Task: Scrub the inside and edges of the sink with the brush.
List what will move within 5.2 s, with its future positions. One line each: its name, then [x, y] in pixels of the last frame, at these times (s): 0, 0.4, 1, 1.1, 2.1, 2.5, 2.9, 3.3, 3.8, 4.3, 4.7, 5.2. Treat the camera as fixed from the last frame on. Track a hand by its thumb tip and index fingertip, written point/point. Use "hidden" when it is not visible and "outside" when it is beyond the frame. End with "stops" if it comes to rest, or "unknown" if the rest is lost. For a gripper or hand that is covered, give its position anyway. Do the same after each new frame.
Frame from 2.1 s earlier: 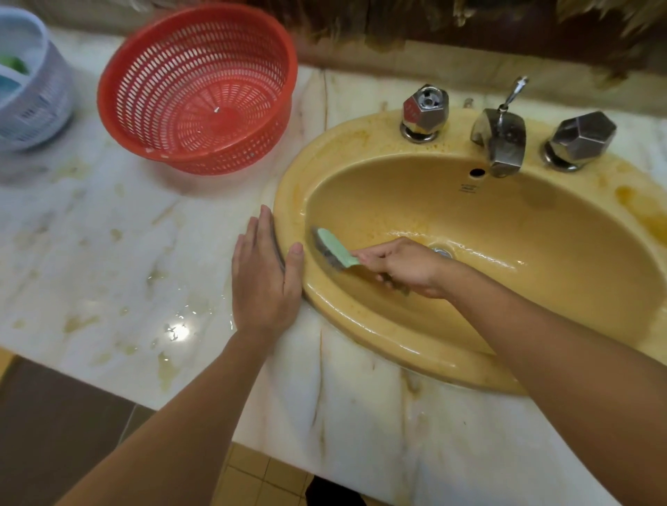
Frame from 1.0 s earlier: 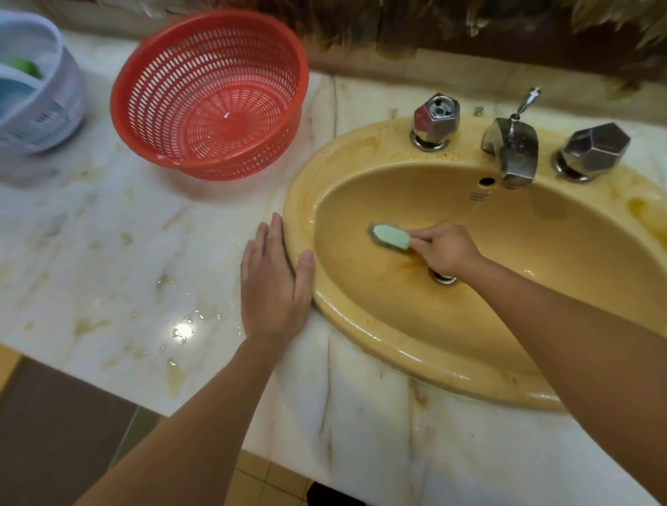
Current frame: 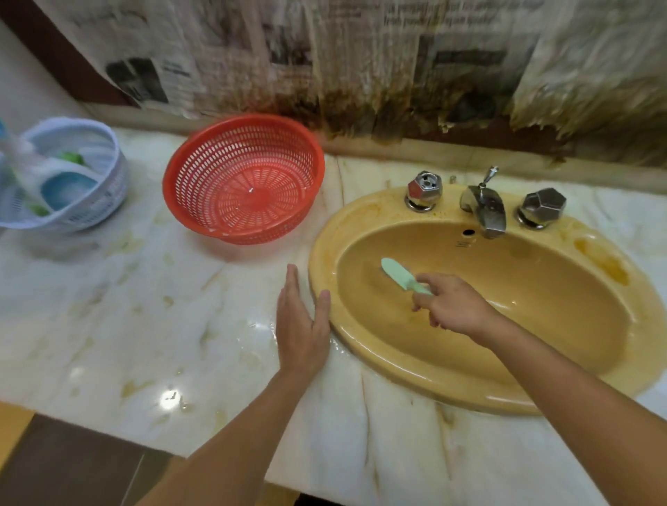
light green scrub brush: [405, 279] [391, 236] [374, 203] [362, 207] [373, 220] [336, 225] [322, 210] [336, 226] [389, 213] [395, 213] [337, 241] [326, 277]
left hand: [323, 290]/[292, 265] [310, 249]/[314, 224] [310, 246]/[310, 218] [309, 246]/[310, 218] [309, 245]/[314, 225] [293, 251]/[303, 220] [294, 253]/[303, 218] [294, 253]/[302, 219] [294, 253]/[303, 220] [295, 252]/[304, 219] [292, 246]/[301, 217] [281, 281]/[292, 243]
right hand: [417, 295]/[406, 287] [403, 238]/[403, 241] [382, 200]/[383, 205] [376, 200]/[377, 205] [384, 219]/[382, 225] [351, 211]/[361, 225] [331, 201]/[347, 198] [349, 224]/[359, 240] [398, 215]/[396, 215] [399, 216]/[402, 214] [353, 242]/[355, 254] [346, 273]/[345, 283]

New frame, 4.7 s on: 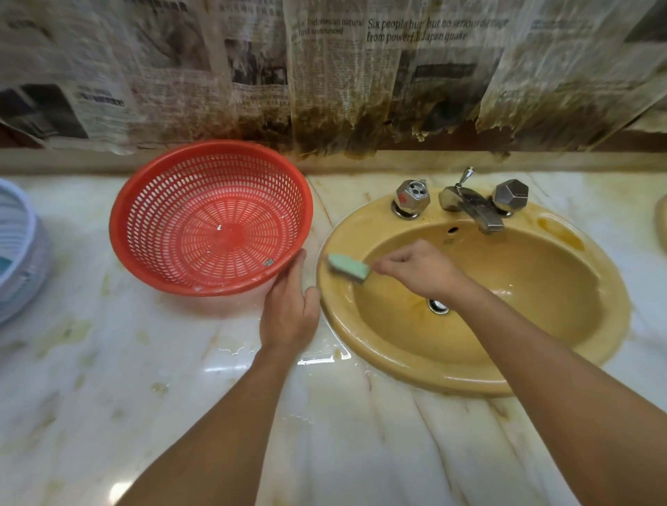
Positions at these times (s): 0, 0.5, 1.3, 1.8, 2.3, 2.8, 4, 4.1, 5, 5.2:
light green scrub brush: [355, 269] [362, 311] [417, 363] [413, 393] [424, 413] [437, 370] [506, 418] [454, 411] [518, 384] [517, 400]
left hand: [308, 286]/[301, 251] [308, 328]/[304, 282] [314, 335]/[332, 298] [308, 333]/[330, 300] [315, 342]/[341, 308] [316, 343]/[340, 308] [405, 363]/[411, 344] [406, 358]/[411, 342] [402, 349]/[406, 338] [443, 354]/[446, 355]
right hand: [374, 267]/[377, 278] [386, 302]/[382, 311] [435, 368]/[427, 371] [421, 418]/[425, 412] [444, 437]/[438, 424] [466, 378]/[478, 396] [536, 433]/[522, 410] [480, 424]/[468, 403] [554, 397]/[538, 386] [541, 419]/[533, 395]

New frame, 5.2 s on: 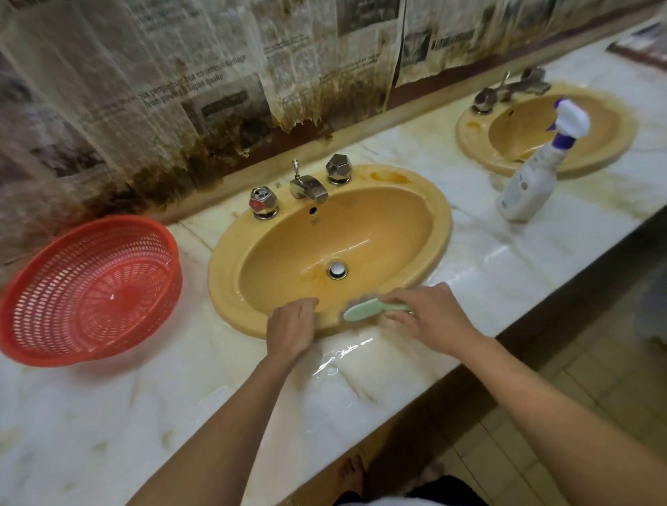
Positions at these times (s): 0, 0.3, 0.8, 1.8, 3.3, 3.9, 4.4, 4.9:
light green scrub brush: [371, 308] [396, 295] [399, 276] [413, 303] [418, 253] [460, 195] [436, 186] [431, 194]
left hand: [307, 303]/[325, 303] [345, 293]/[352, 310] [351, 278]/[357, 288] [366, 265]/[361, 286] [384, 270]/[381, 273] [427, 234]/[409, 239] [429, 228]/[410, 231] [438, 222]/[407, 222]
right hand: [387, 312]/[381, 299] [411, 293]/[405, 286] [410, 266]/[411, 273] [422, 298]/[425, 294] [426, 245]/[435, 246] [470, 196]/[475, 208] [443, 179]/[447, 183] [431, 187]/[448, 186]

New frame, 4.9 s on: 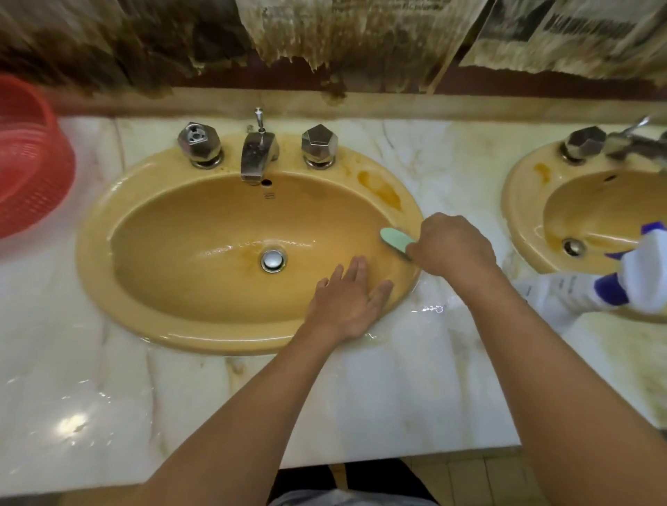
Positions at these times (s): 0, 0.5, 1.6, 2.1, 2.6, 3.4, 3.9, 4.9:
light green scrub brush: [401, 242] [412, 226] [343, 148] [415, 202] [422, 197] [374, 175] [360, 177] [318, 178]
left hand: [387, 282]/[362, 256] [386, 252]/[367, 210] [304, 141]/[305, 109] [302, 148]/[305, 115] [302, 148]/[305, 116] [298, 140]/[302, 115] [295, 133]/[301, 110] [182, 206]/[192, 174]
right hand: [405, 235]/[430, 243] [405, 222]/[442, 237] [350, 148]/[364, 155] [429, 211]/[441, 226] [433, 195]/[440, 215] [382, 177]/[398, 186] [362, 182]/[375, 185] [331, 169]/[348, 179]

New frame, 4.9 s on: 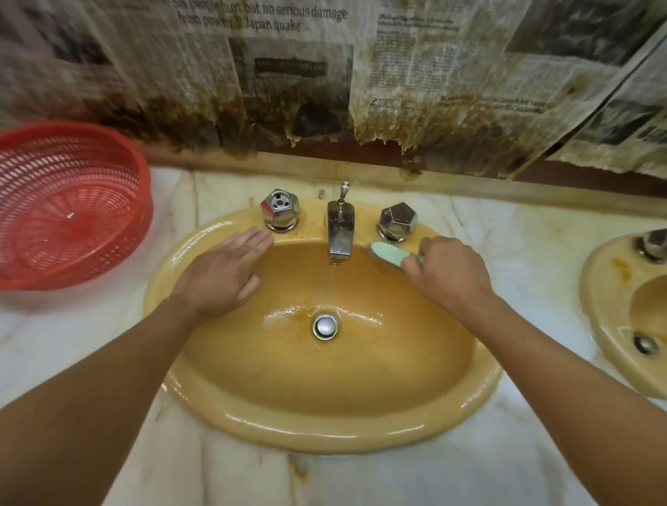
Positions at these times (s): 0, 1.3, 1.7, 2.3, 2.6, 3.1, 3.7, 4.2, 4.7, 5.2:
light green scrub brush: [397, 256] [313, 248] [329, 249] [361, 206] [361, 221] [362, 203] [379, 202] [349, 195] [332, 192] [364, 226]
left hand: [256, 270]/[266, 237] [246, 270]/[263, 234] [246, 269]/[255, 231] [259, 272]/[277, 233] [261, 268]/[280, 231] [261, 268]/[281, 231] [263, 268]/[283, 232] [265, 268]/[284, 231] [263, 268]/[283, 233] [255, 274]/[269, 233]
right hand: [414, 250]/[429, 260] [314, 259]/[316, 266] [341, 261]/[341, 263] [367, 217]/[367, 222] [369, 237]/[364, 236] [366, 212]/[372, 222] [399, 181]/[392, 192] [368, 176]/[363, 188] [353, 177]/[347, 182] [375, 232]/[381, 243]

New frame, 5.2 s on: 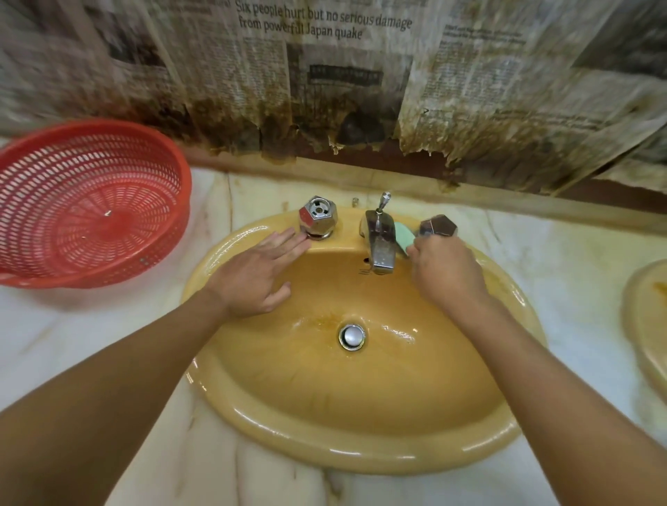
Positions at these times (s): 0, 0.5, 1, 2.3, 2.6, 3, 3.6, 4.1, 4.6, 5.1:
light green scrub brush: [404, 238] [344, 258] [337, 243] [341, 253] [338, 235] [326, 203] [344, 211] [346, 198] [320, 185] [288, 198]
left hand: [290, 282]/[306, 240] [280, 283]/[291, 238] [281, 282]/[291, 237] [279, 275]/[280, 233] [279, 274]/[281, 233] [280, 275]/[282, 230] [280, 274]/[283, 231] [280, 273]/[283, 230] [278, 273]/[282, 230] [278, 272]/[278, 233]
right hand: [416, 245]/[420, 256] [335, 291]/[348, 262] [336, 262]/[320, 255] [340, 283]/[344, 258] [342, 262]/[324, 260] [345, 221]/[319, 237] [374, 226]/[363, 216] [354, 171]/[362, 181] [319, 156]/[330, 157] [273, 170]/[288, 173]

